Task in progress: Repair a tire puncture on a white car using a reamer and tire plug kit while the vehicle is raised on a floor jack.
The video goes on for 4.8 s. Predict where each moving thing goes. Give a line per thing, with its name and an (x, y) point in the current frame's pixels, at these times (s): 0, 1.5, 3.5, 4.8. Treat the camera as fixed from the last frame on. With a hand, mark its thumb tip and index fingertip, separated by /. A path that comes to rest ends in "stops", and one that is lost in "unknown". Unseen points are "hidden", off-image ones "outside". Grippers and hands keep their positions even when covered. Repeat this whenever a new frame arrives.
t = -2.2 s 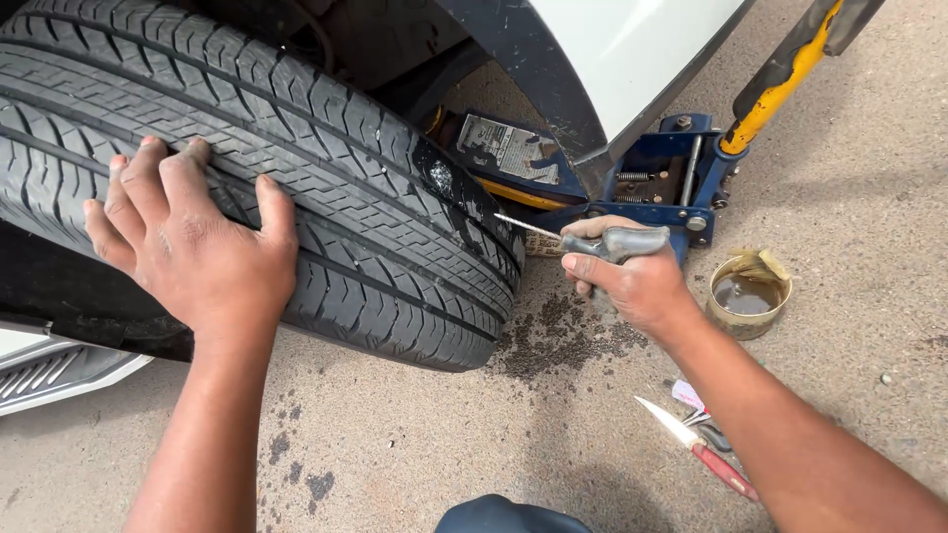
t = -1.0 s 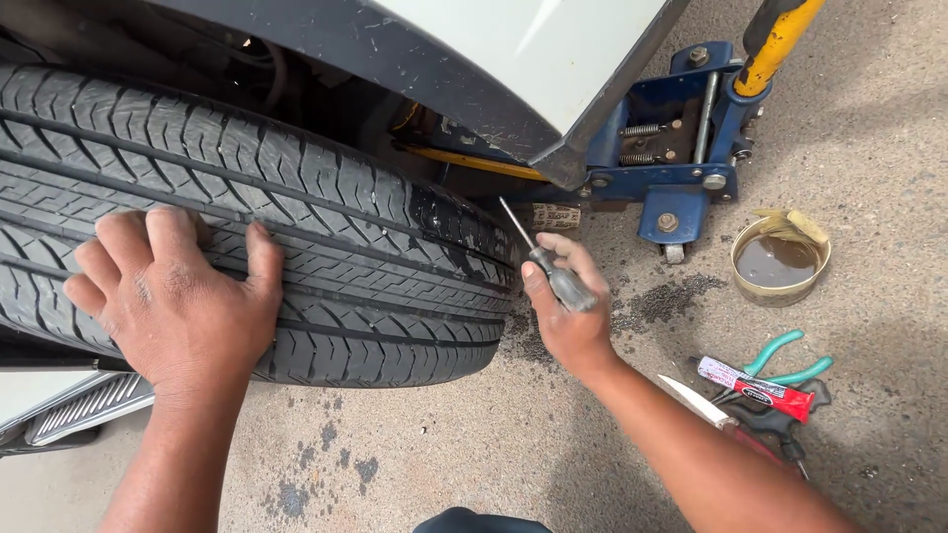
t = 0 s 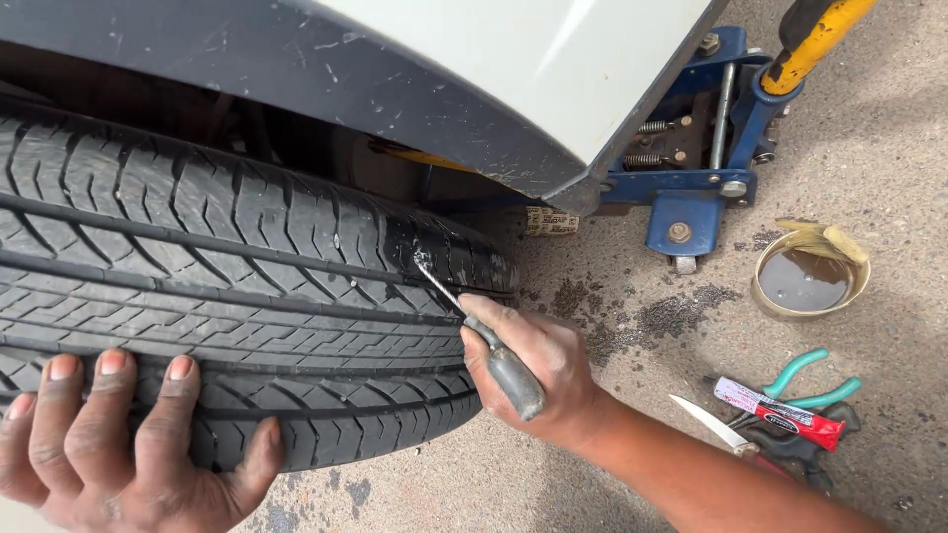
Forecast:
gray T-handle tire reamer: (498, 355) (523, 308) (493, 323) (501, 317)
black car tire on its wheel: (244, 296) (214, 287) (92, 351) (174, 323)
left hand: (274, 414)/(180, 358) (252, 412)/(189, 360) outside (184, 391)/(190, 415)
right hand: (465, 332)/(467, 296) (505, 282)/(504, 291) (458, 343)/(466, 308) (468, 333)/(476, 297)

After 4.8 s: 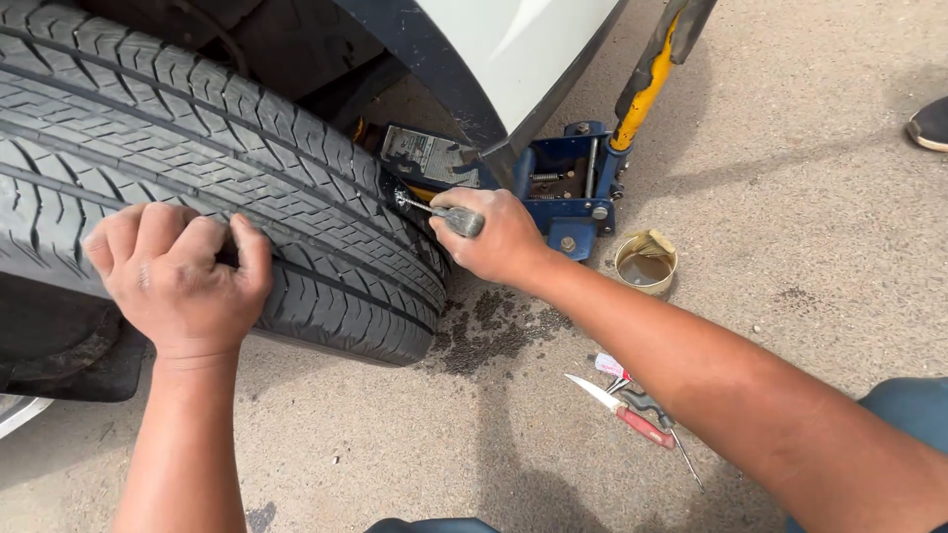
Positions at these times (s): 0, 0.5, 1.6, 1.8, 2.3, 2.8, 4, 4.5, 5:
gray T-handle tire reamer: (453, 218) (455, 215) (460, 209) (460, 209) (461, 208) (467, 222) hidden (431, 233) (449, 207)
black car tire on its wheel: (222, 185) (214, 179) (217, 175) (217, 175) (218, 173) (203, 180) hidden hidden (262, 202)

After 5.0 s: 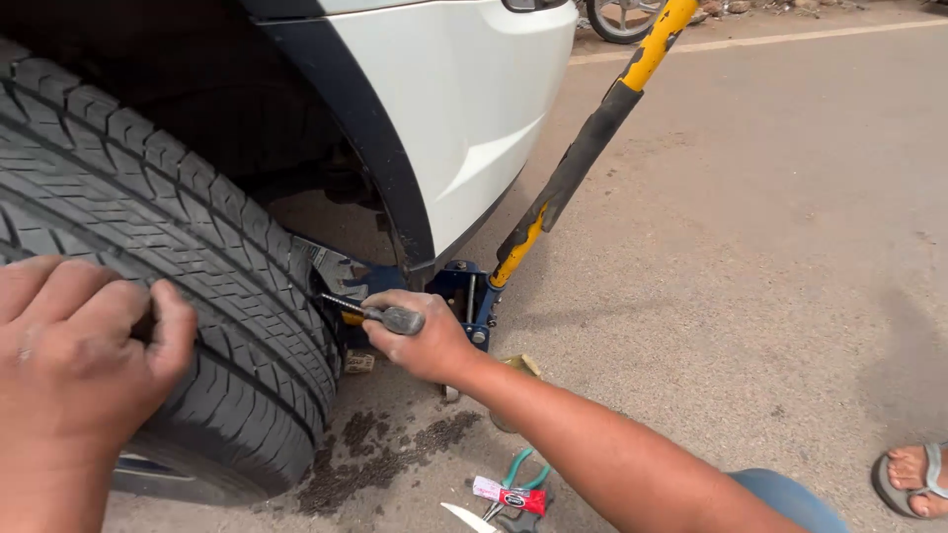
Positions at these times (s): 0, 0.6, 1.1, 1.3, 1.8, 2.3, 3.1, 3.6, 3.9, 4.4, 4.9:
gray T-handle tire reamer: (388, 317) (406, 307) (405, 299) (405, 295) (404, 288) (410, 278) (404, 292) stops
black car tire on its wheel: (163, 281) (35, 279) (152, 243) (147, 246) (100, 280) (133, 251) stops
left hand: (156, 298)/(136, 332) (161, 278)/(144, 309) (207, 228)/(201, 263) (208, 237)/(201, 267) (159, 273)/(143, 296) (159, 172)/(115, 226) (236, 237)/(191, 199) (237, 228)/(193, 175) stops
right hand: (368, 329)/(365, 312) (383, 318)/(382, 298) unknown

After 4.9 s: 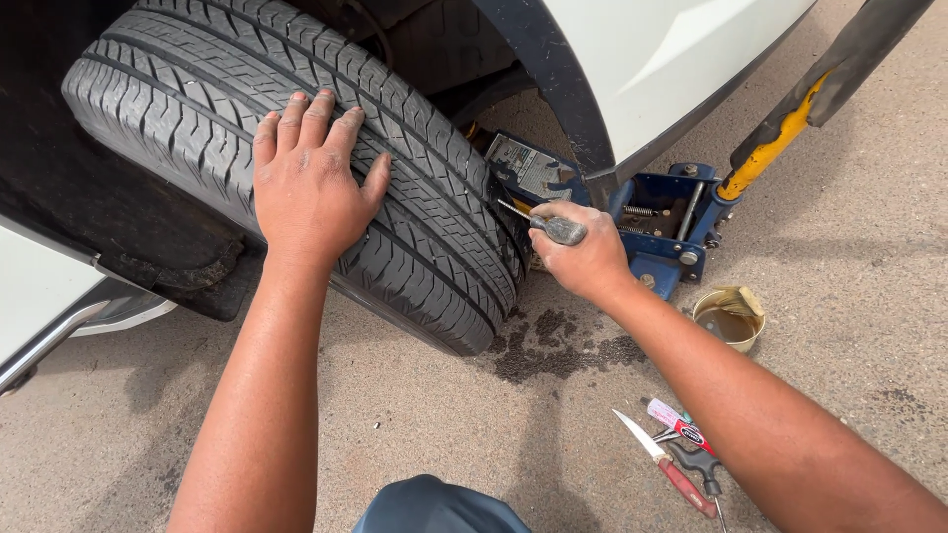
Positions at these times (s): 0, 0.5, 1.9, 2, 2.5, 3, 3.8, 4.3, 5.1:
gray T-handle tire reamer: (552, 227) (554, 229) (553, 232) (553, 232) (557, 237) (551, 235) (539, 259) (543, 267) (581, 278)
black car tire on its wheel: (311, 170) (311, 170) (311, 170) (311, 170) (313, 161) (307, 137) (294, 147) (351, 151) hidden
left hand: (384, 155)/(353, 111) (386, 157)/(355, 118) (386, 157)/(353, 121) (387, 157)/(354, 121) (384, 157)/(354, 121) (381, 158)/(353, 124) (380, 173)/(349, 141) (388, 172)/(363, 133) unknown
right hand: (533, 234)/(534, 218) (535, 235)/(536, 218) (533, 238)/(534, 221) (534, 238)/(534, 221) (536, 239)/(536, 220) (529, 237)/(531, 220) (513, 255)/(526, 239) (520, 258)/(529, 244) (555, 264)/(562, 246)

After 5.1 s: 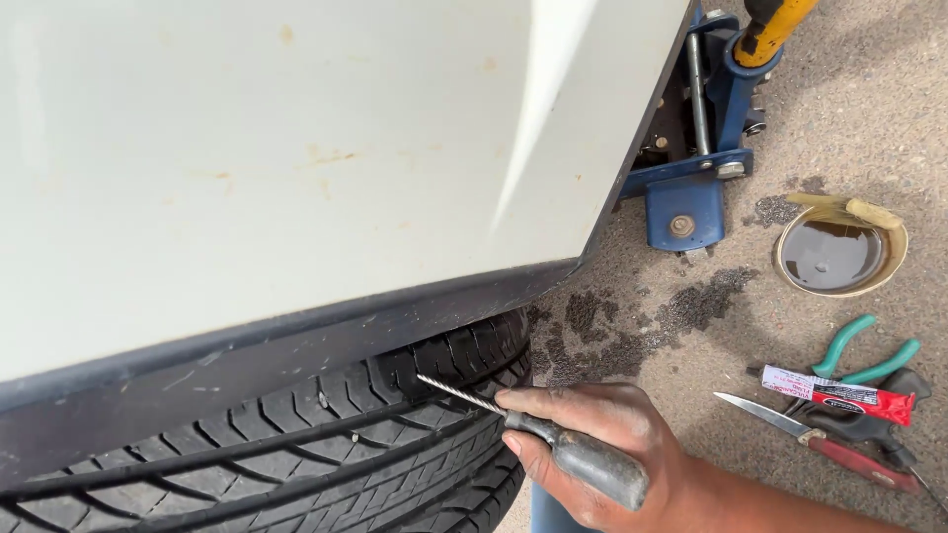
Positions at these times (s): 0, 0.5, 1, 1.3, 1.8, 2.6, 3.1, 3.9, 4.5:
gray T-handle tire reamer: (566, 446) (554, 435) (561, 384) (560, 368) (551, 402) (523, 447) (560, 466) (497, 480) (521, 337)
black car tire on its wheel: hidden hidden (253, 444) (170, 506) outside outside (215, 507) (343, 408) (342, 411)
right hand: (514, 442)/(507, 394) (499, 426)/(502, 385) (504, 407)/(500, 380) (502, 394)/(512, 379) (490, 415)/(500, 401) (475, 465)/(480, 432) (513, 482)/(509, 436) (496, 496)/(497, 452) (503, 378)/(487, 364)

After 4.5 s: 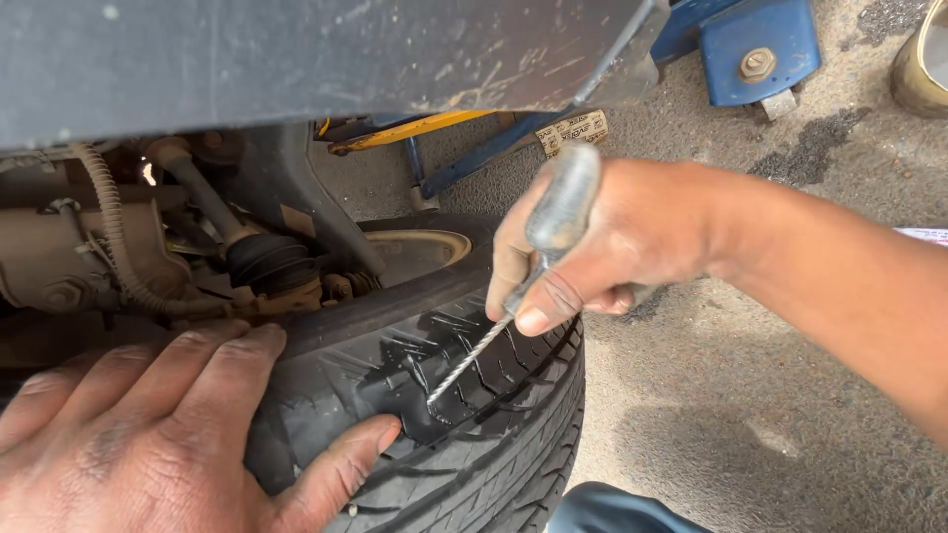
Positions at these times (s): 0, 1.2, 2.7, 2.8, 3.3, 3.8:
gray T-handle tire reamer: (541, 266) (639, 474) (659, 430) (643, 433) (621, 460) (605, 468)
black car tire on its wheel: (348, 407) (330, 415) (290, 442) (297, 439) (299, 432) (297, 430)
left hand: (349, 451)/(239, 346) (339, 427)/(236, 333) (331, 434)/(230, 347) (332, 435)/(228, 342) (333, 431)/(232, 338) (331, 440)/(225, 351)
right hand: (524, 326)/(505, 313) (575, 486)/(574, 426) (617, 487)/(574, 415) (603, 485)/(563, 414) (567, 491)/(543, 427) (537, 483)/(544, 446)

